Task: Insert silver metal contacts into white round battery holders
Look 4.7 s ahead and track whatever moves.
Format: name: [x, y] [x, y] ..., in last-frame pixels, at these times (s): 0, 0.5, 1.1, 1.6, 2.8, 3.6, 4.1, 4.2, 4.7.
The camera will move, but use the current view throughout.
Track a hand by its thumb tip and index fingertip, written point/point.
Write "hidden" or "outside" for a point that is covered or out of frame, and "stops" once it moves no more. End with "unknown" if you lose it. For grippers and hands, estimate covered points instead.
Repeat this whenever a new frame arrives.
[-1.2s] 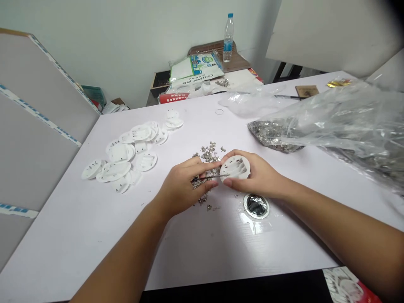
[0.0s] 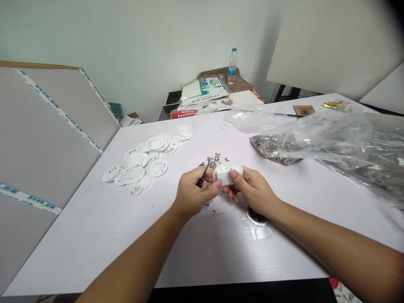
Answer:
white round battery holder: [228, 174] [242, 160] [237, 162] [237, 164] [235, 164] [234, 165] [228, 176] [228, 178] [228, 184]
small black screwdriver: [204, 174] [205, 183] [213, 191] [207, 182] [226, 201] [227, 205] [202, 169] [205, 171] [209, 174]
left hand: [222, 183]/[218, 184] [215, 187]/[217, 186] [210, 193]/[210, 197] [207, 185]/[209, 192] [211, 199]/[218, 201] [205, 199]/[214, 203] [214, 175]/[216, 175] [215, 175]/[216, 174] [220, 181]/[216, 169]
right hand: [230, 172]/[227, 183] [237, 162]/[239, 157] [231, 169]/[237, 158] [230, 170]/[236, 159] [230, 171]/[234, 160] [232, 174]/[235, 159] [229, 186]/[224, 168] [230, 188]/[222, 167] [232, 193]/[221, 173]

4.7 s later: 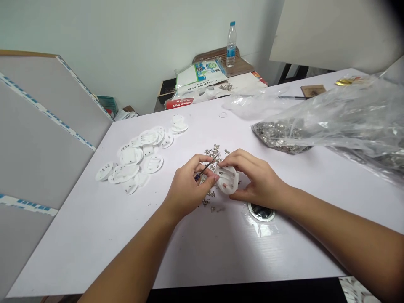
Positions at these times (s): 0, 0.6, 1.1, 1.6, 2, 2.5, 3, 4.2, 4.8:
white round battery holder: [227, 179] [228, 179] [228, 179] [228, 182] [230, 178] [231, 183] [237, 188] [233, 185] [234, 187]
small black screwdriver: [206, 168] [207, 170] [205, 171] [203, 168] [206, 171] [205, 174] [203, 170] [210, 181] [214, 188]
left hand: [218, 176]/[213, 162] [220, 177]/[217, 163] [218, 180]/[220, 164] [223, 183]/[217, 167] [219, 179]/[217, 183] [221, 186]/[216, 185] [220, 194]/[217, 189] [209, 177]/[212, 179] [207, 188]/[217, 190]
right hand: [232, 188]/[219, 167] [234, 187]/[219, 166] [233, 190]/[219, 166] [231, 193]/[219, 168] [233, 189]/[223, 164] [235, 195]/[223, 169] [238, 204]/[227, 172] [242, 194]/[224, 177] [239, 196]/[227, 181]

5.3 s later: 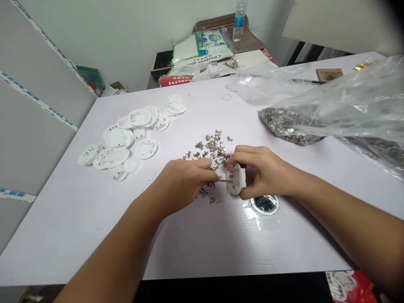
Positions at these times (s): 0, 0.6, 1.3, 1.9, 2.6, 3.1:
white round battery holder: [236, 178] [235, 177] [236, 178] [235, 158] [229, 162] [229, 164]
small black screwdriver: [217, 180] [222, 181] [224, 182] [205, 163] [188, 159] [194, 152]
left hand: [202, 177]/[212, 185] [192, 180]/[210, 186] [198, 181]/[209, 188] [222, 169]/[223, 162] [215, 167]/[215, 163] [219, 162]/[214, 165]
right hand: [242, 189]/[231, 174] [241, 188]/[230, 173] [243, 187]/[232, 175] [234, 155]/[227, 161] [230, 164]/[231, 182] [234, 156]/[232, 183]

